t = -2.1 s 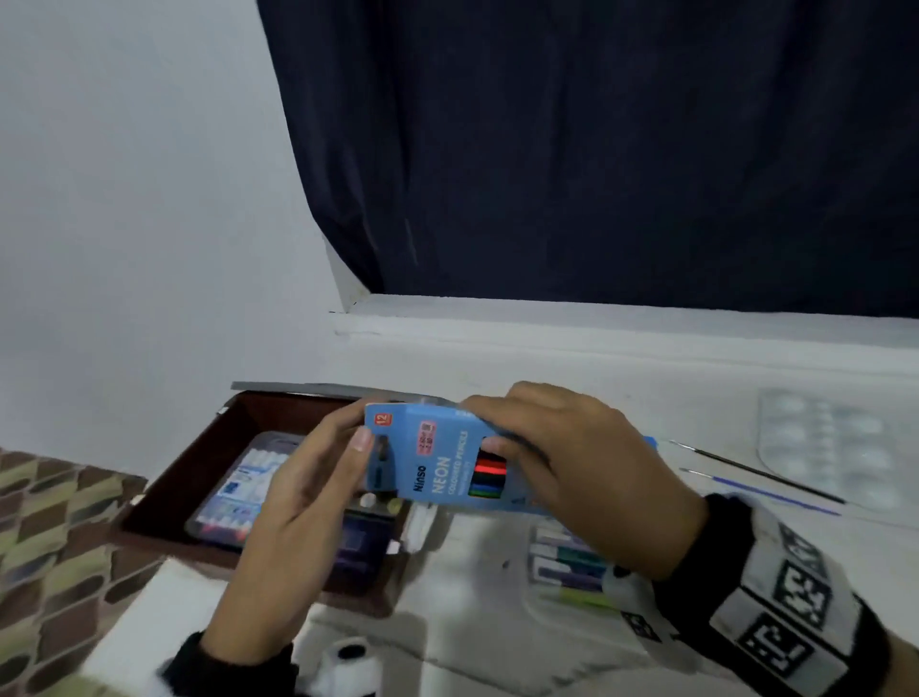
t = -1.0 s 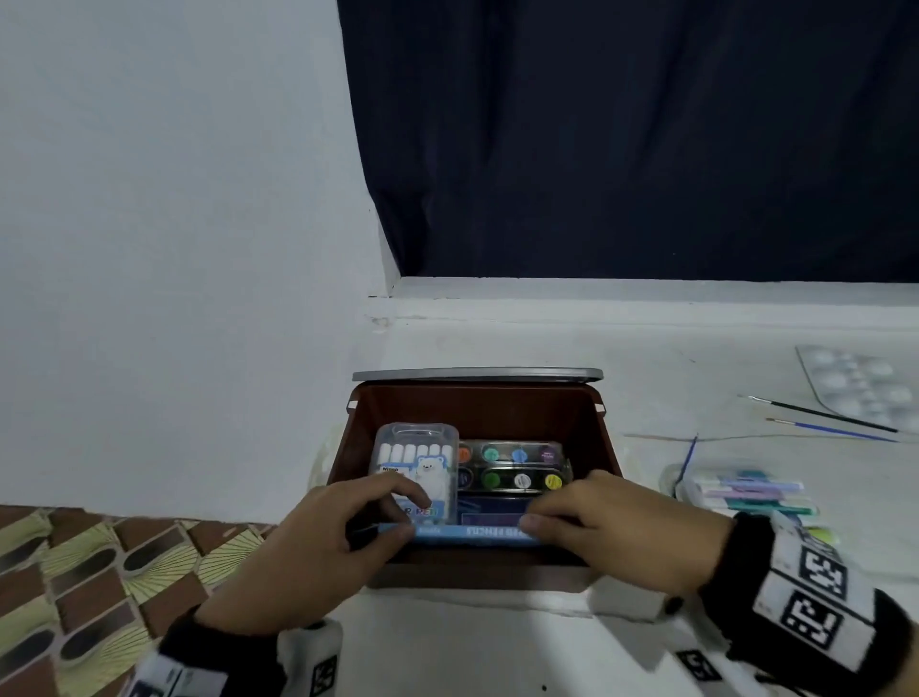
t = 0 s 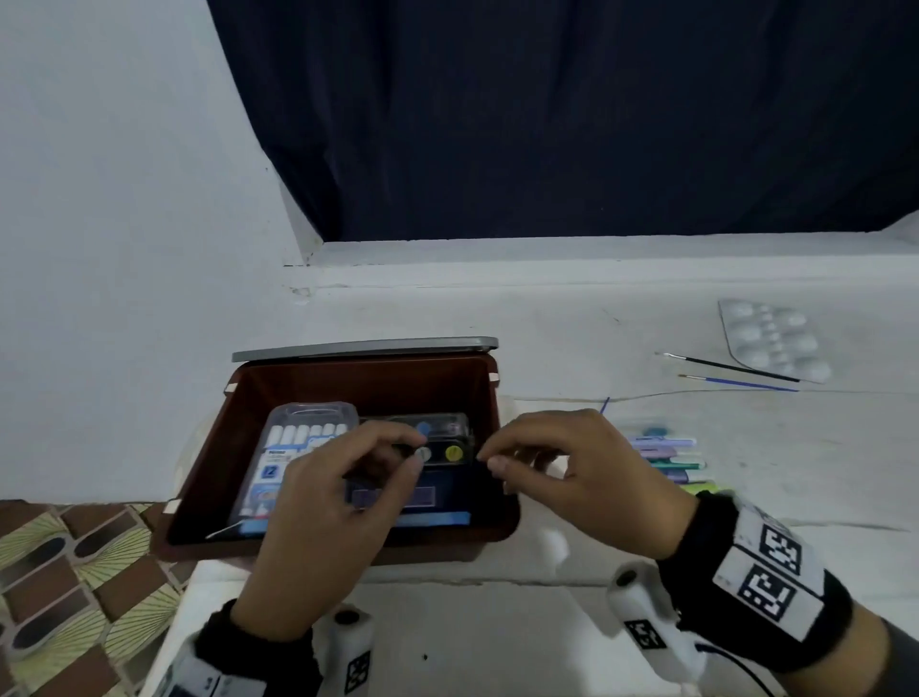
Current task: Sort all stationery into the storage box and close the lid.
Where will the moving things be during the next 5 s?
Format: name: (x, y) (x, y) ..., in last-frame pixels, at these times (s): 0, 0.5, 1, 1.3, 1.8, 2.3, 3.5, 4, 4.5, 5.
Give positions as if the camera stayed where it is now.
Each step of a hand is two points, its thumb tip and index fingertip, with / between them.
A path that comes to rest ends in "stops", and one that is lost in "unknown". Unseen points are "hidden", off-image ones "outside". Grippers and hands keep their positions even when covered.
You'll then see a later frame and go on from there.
clear plastic tub of highlighters: (668, 460) (668, 460) (680, 464) (738, 458) (801, 461) (748, 496) (750, 491) (757, 483) (765, 476) (765, 476)
white plastic lid: hidden (636, 502) (636, 502) (626, 488) (655, 458) (722, 421) (733, 477) (746, 469) (749, 444) (749, 444)
left hand: (424, 463)/(424, 447) (653, 439)/(628, 410) (603, 432)/(617, 446) (625, 462)/(620, 449) (622, 443)/(663, 397) (673, 419)/(693, 372) (701, 508)/(674, 447) (705, 495)/(684, 433) (713, 468)/(693, 428) (362, 473)/(364, 451)
right hand: (495, 459)/(480, 462) (721, 424)/(716, 412) (724, 441)/(720, 443) (776, 423)/(767, 426) (845, 426)/(823, 426) (814, 432)/(774, 426) (791, 474)/(761, 425) (793, 461)/(762, 414) (738, 436)/(720, 408) (462, 458)/(445, 442)

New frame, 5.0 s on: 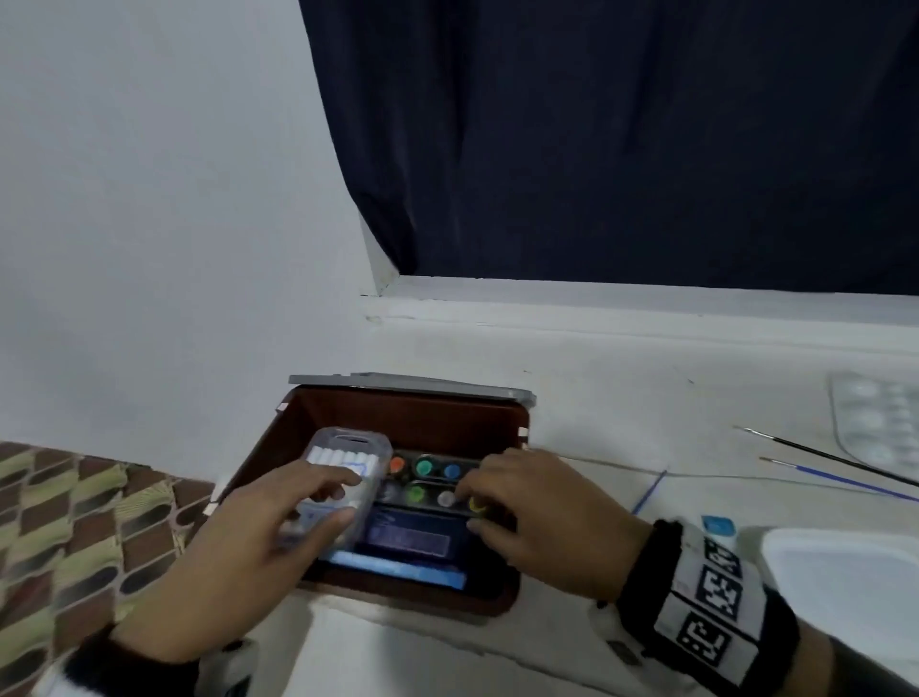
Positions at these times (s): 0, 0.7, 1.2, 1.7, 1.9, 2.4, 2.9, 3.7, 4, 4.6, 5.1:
blue mesh zip pouch: (414, 539) (414, 539) (403, 527) (410, 496) (451, 454) (684, 546) (832, 655) outside outside outside (756, 683)
left hand: (360, 514)/(368, 492) (361, 512)/(356, 450) (353, 510)/(372, 457) (356, 515)/(375, 470) (327, 514)/(373, 468) (505, 498)/(512, 489) (701, 623)/(673, 575) (688, 668)/(688, 668) outside/(670, 675) (659, 679)/(671, 666) (615, 657)/(653, 637)
right hand: (465, 517)/(454, 495) (442, 554)/(442, 520) (420, 504)/(413, 503) (442, 431)/(438, 450) (513, 401)/(504, 419) (778, 502)/(764, 527) (891, 593)/(866, 611) outside (755, 690)/(739, 668) (716, 635)/(743, 663) (794, 544)/(806, 544)

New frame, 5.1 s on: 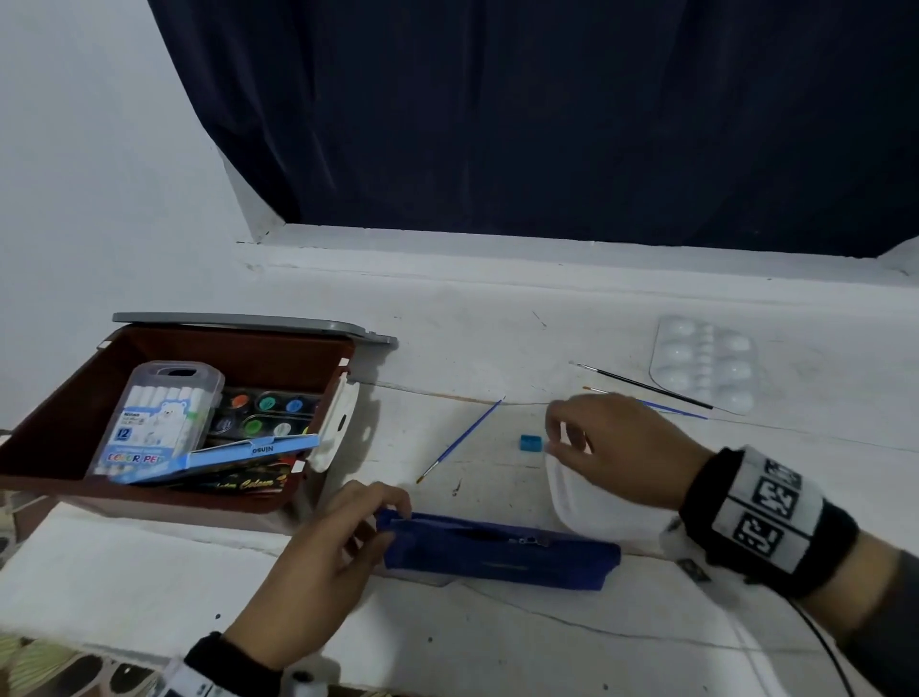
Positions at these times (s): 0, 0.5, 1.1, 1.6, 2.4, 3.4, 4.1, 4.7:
blue coloured pencil box: (223, 457) (223, 457) (223, 457) (223, 457) (223, 457) (223, 457) (228, 458) (243, 395)
blue mesh zip pouch: (495, 552) (498, 550) (492, 557) (486, 554) (517, 550) (464, 537) (454, 499) (454, 499)
small teal sharpener: (530, 443) (526, 440) (442, 511) (462, 557) hidden hidden hidden hidden
left hand: (389, 544)/(410, 521) (412, 524)/(411, 517) (407, 510)/(415, 507) (408, 523)/(417, 514) (552, 544)/(541, 547) (338, 542)/(332, 554) (118, 475)/(128, 458) (27, 394)/(66, 378)
right hand: (543, 443)/(556, 443) (523, 452)/(524, 427) (446, 524)/(439, 506) (513, 552)/(503, 509) (564, 547)/(562, 549) (535, 499)/(547, 514) (269, 479)/(260, 405) (241, 324)/(234, 333)

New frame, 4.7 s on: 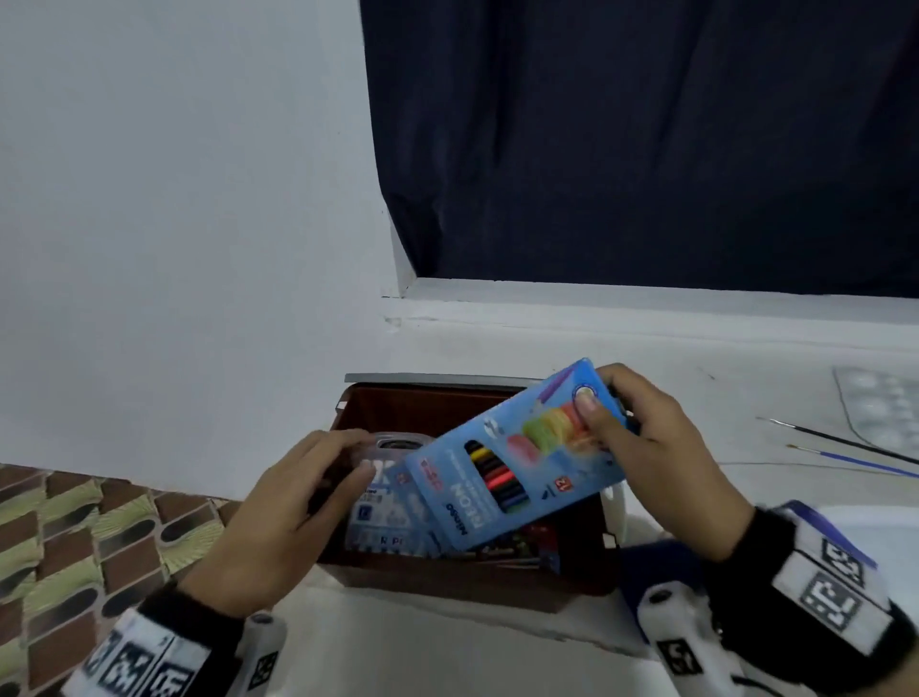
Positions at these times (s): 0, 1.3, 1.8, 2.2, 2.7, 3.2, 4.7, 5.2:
blue coloured pencil box: (510, 460) (481, 462) (479, 468) (471, 456) (473, 456) (469, 458) (462, 450) (462, 450)
blue mesh zip pouch: (689, 568) (694, 589) (697, 448) (552, 507) (515, 521) (488, 534) (496, 535) (469, 527)
left hand: (366, 465)/(379, 446) (438, 549)/(446, 452) (458, 523)/(443, 447) (434, 527)/(442, 434) (437, 516)/(444, 427) (431, 496)/(430, 429) (424, 492)/(392, 473) (418, 487)/(388, 477)
right hand: (578, 394)/(567, 403) (717, 609)/(692, 553) (690, 447)/(729, 454) (584, 552)/(547, 507) (558, 518)/(515, 489) (579, 587)/(546, 562) (547, 558)/(517, 517) (524, 534)/(499, 524)

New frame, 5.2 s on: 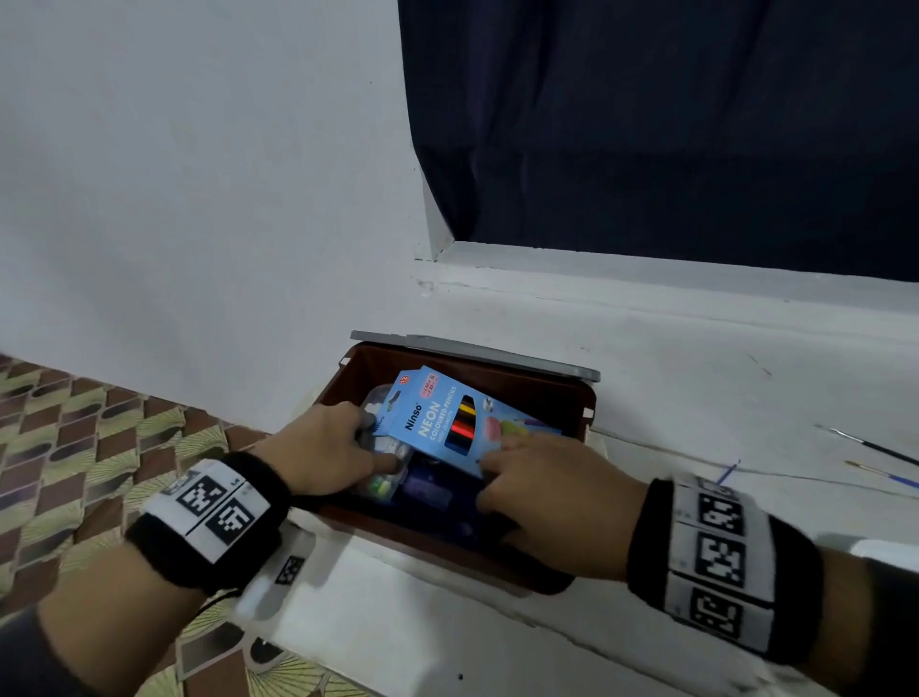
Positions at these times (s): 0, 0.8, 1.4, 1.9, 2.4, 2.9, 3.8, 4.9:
blue coloured pencil box: (457, 423) (441, 427) (444, 384) (386, 480) (380, 508) (407, 513) stops
clear plastic tub of highlighters: hidden hidden hidden hidden hidden hidden (883, 579) (474, 456)
white plastic lid: (890, 553) (890, 553) (890, 553) (890, 553) (890, 553) (890, 553) (876, 560) (485, 445)
blue mesh zip pouch: (452, 500) (477, 504) stops
left hand: (403, 455)/(379, 441) (383, 459)/(381, 418) (362, 422)/(379, 368) (328, 421)/(352, 438) (343, 488)/(354, 474) (434, 505)/(443, 479) (591, 510)/(585, 489) (370, 431)/(385, 406)
right hand: (494, 517)/(474, 502) (468, 482)/(477, 431) (493, 414)/(486, 388) (432, 453)/(424, 452) (448, 528)/(443, 530) (580, 485)/(557, 472) (882, 679)/(815, 472) (464, 488)/(500, 453)

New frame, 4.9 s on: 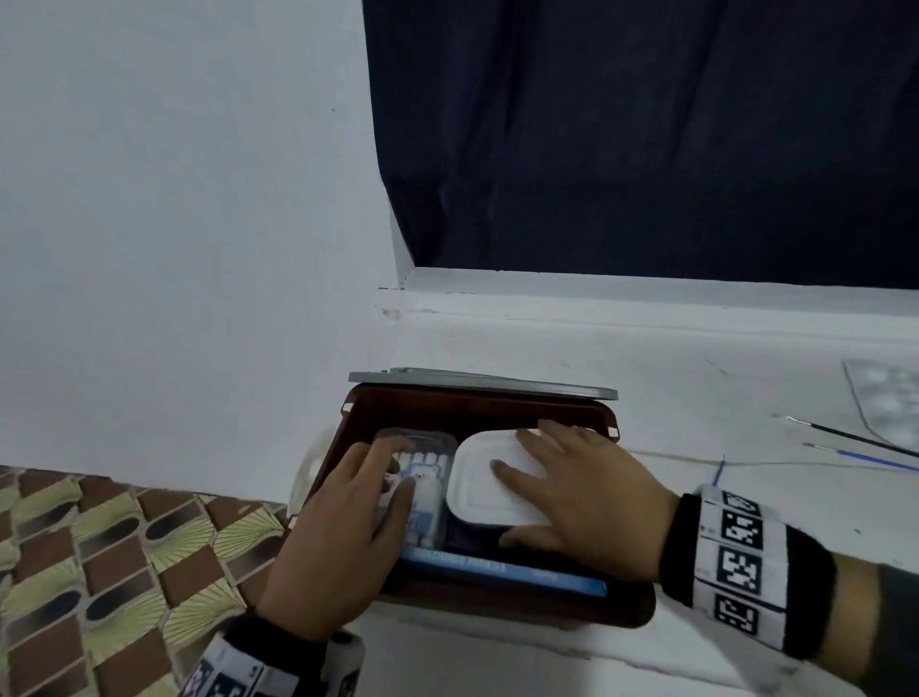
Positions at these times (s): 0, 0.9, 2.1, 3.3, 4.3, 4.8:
white plastic lid: (510, 477) (476, 468) stops
thin blue paintbrush: (718, 473) (718, 473) (788, 445) (807, 457) (874, 495) outside
pair of black and blue paintbrushes: (862, 448) (862, 448) (829, 448) (820, 445) (842, 499) (915, 359)
left hand: (414, 484)/(423, 453) (683, 478)/(696, 465) (801, 463)/(789, 467) (798, 453)/(819, 446) (856, 458)/(874, 466) outside
right hand: (514, 529)/(529, 484) (782, 463)/(759, 439) (889, 453)/(886, 461) (875, 437)/(878, 441) (894, 484)/(898, 488) outside

